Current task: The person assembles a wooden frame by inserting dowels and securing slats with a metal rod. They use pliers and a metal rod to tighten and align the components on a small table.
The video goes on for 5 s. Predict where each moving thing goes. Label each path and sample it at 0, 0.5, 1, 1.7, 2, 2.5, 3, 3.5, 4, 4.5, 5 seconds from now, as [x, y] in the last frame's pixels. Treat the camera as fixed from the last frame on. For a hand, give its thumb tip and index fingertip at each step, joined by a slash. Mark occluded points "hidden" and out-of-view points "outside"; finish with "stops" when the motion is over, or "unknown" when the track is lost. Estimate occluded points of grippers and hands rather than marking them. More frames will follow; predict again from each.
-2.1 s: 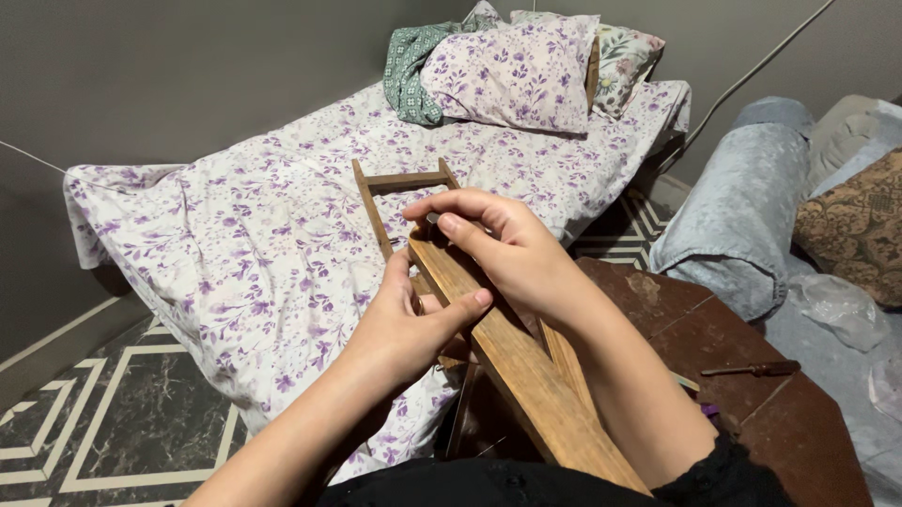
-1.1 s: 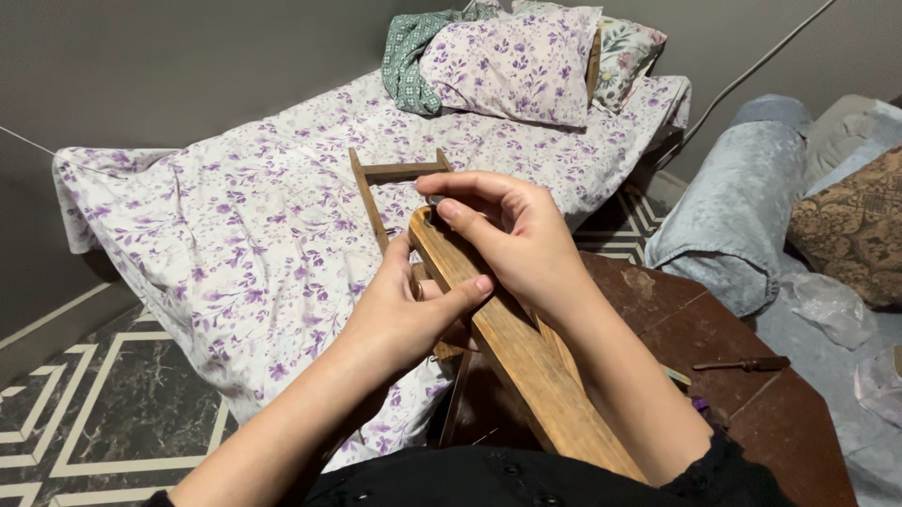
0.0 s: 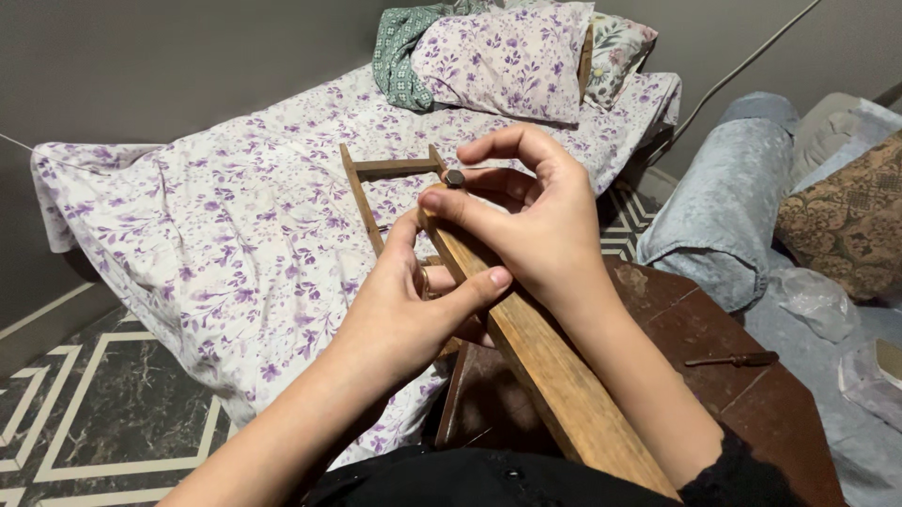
wooden folding frame: [479, 286] [478, 287] [476, 289] [474, 295] [470, 299] [464, 290] [466, 294] [467, 291] [462, 294] [463, 297] [462, 305]
dark metal bolt: [452, 180] [451, 187] [451, 192] [451, 199] [444, 204] [437, 210] [429, 217] [429, 212] [428, 207] [423, 215] [429, 210]
left hand: [495, 276]/[445, 208] [494, 277]/[443, 218] [492, 282]/[445, 216] [494, 295]/[441, 229] [484, 292]/[431, 234] [473, 293]/[406, 201] [480, 293]/[406, 203] [480, 291]/[403, 199] [476, 292]/[399, 200] [471, 299]/[406, 198] [468, 298]/[402, 206]
right hand: [437, 195]/[467, 161] [448, 201]/[421, 174] [438, 188]/[447, 187] [432, 210]/[470, 204] [439, 213]/[437, 197] [419, 211]/[445, 203] [435, 214]/[419, 195] [419, 205]/[429, 187] [417, 224]/[447, 206] [433, 220]/[421, 191] [410, 218]/[439, 207]

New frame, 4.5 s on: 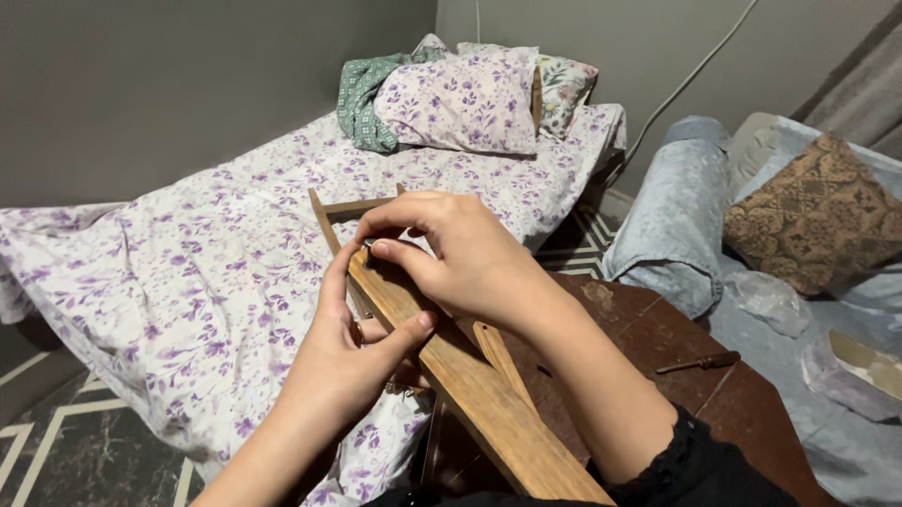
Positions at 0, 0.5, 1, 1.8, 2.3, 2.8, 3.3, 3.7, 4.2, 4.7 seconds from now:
left hand: [423, 319]/[357, 232] [421, 319]/[355, 240] [422, 322]/[360, 245] [426, 316]/[362, 242] [424, 320]/[355, 251] [421, 323]/[370, 260] [428, 319]/[363, 247] [421, 317]/[361, 246] [427, 314]/[371, 262] [426, 316]/[373, 260]
right hand: [378, 249]/[366, 224] [356, 250]/[385, 237] [370, 255]/[375, 236] [368, 250]/[346, 236] [386, 255]/[371, 242] [338, 267]/[348, 211] [380, 246]/[370, 232] [368, 244]/[348, 211] [376, 247]/[372, 228] [354, 256]/[359, 229]

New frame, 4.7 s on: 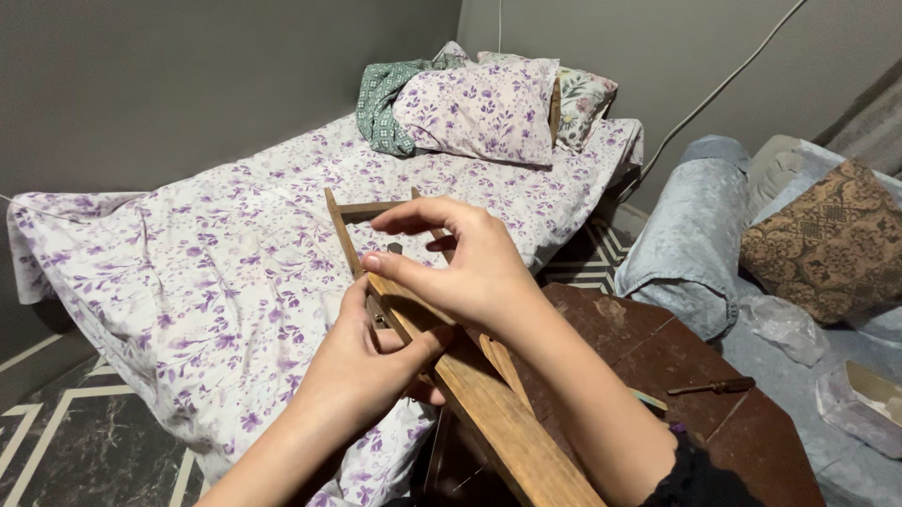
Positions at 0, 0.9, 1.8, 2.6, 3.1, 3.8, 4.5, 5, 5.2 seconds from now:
dark metal bolt: [395, 251] [395, 246] [396, 251] [390, 256] [398, 255] [400, 271] [402, 254] stops
left hand: [442, 324]/[390, 265] [439, 328]/[388, 266] [439, 325]/[391, 293] [435, 327]/[384, 293] [440, 328]/[390, 292] [447, 329]/[397, 293] [444, 327]/[414, 298] [445, 331]/[431, 313] [448, 329]/[435, 308]
right hand: [376, 262]/[381, 235] [379, 264]/[385, 232] [378, 267]/[392, 238] [381, 266]/[373, 239] [388, 258]/[406, 249] [402, 261]/[397, 249] [394, 259]/[393, 248] [377, 259]/[408, 251] [384, 251]/[405, 244]

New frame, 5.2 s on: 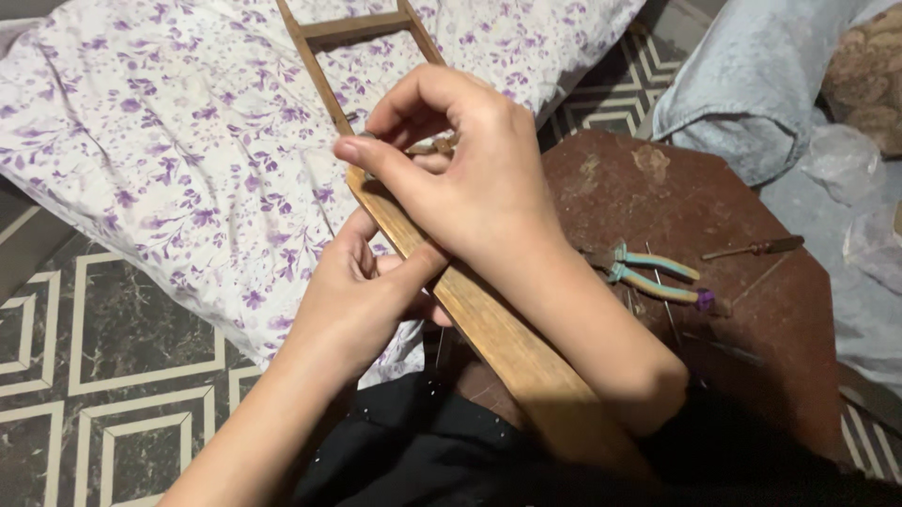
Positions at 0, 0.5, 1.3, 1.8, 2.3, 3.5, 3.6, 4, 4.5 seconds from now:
wooden folding frame: [421, 251] [433, 246] [432, 234] [429, 213] [426, 213] [412, 225] stops
dark metal bolt: [372, 151] [373, 154] [405, 154] hidden hidden hidden hidden [374, 177] [375, 174]
left hand: [442, 245]/[426, 211] [444, 250]/[420, 237] [482, 227]/[394, 189] [458, 229]/[401, 180] [450, 231]/[392, 178] [448, 245]/[367, 199] [446, 248]/[369, 199] [448, 252]/[374, 202] [448, 242]/[369, 196]
right hand: [343, 144]/[375, 130] [359, 171]/[366, 135] [385, 188]/[418, 143] [383, 158]/[447, 157] [393, 146]/[409, 137] [372, 163]/[397, 150] [379, 171]/[379, 147] [346, 164]/[381, 131] [389, 175]/[379, 148]

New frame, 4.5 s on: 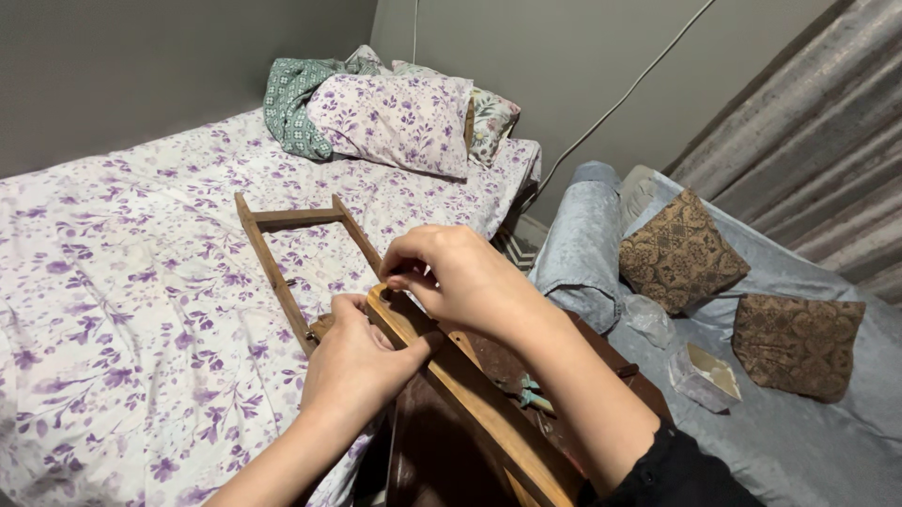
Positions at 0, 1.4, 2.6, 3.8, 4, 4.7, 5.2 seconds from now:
right hand: [401, 287]/[393, 270] [391, 270]/[406, 251] [401, 276]/[394, 260] [409, 288]/[397, 273] [418, 293]/[401, 289] [379, 277]/[416, 273] [403, 283]/[393, 264]

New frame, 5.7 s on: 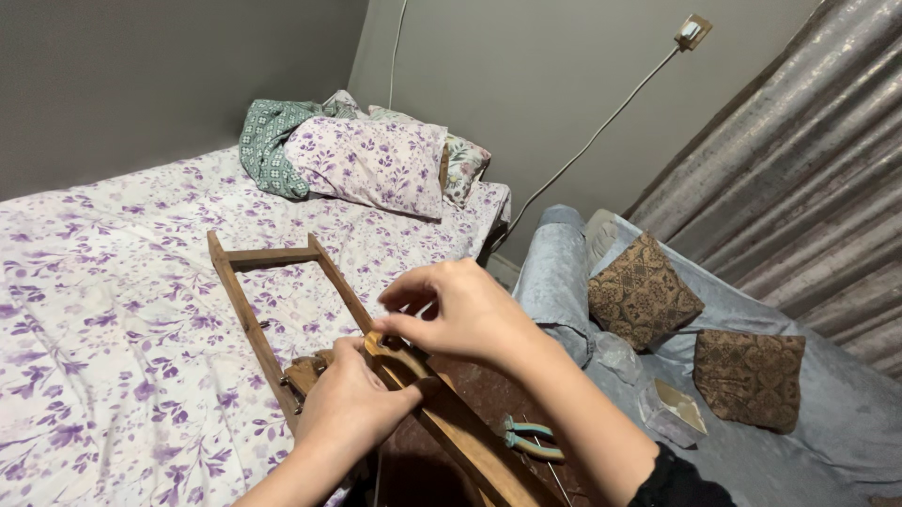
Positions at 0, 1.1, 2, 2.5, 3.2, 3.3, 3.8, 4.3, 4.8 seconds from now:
dark metal bolt: [390, 332] hidden [386, 327] [387, 322] [391, 324] [390, 323] [395, 318] [390, 310] hidden
right hand: [381, 325]/[385, 300] [375, 325]/[394, 307] [377, 312]/[397, 299] [405, 318]/[383, 299] [385, 309]/[406, 300] [390, 309]/[394, 295] [412, 318]/[381, 295] [412, 313]/[385, 296] [581, 337]/[575, 322]

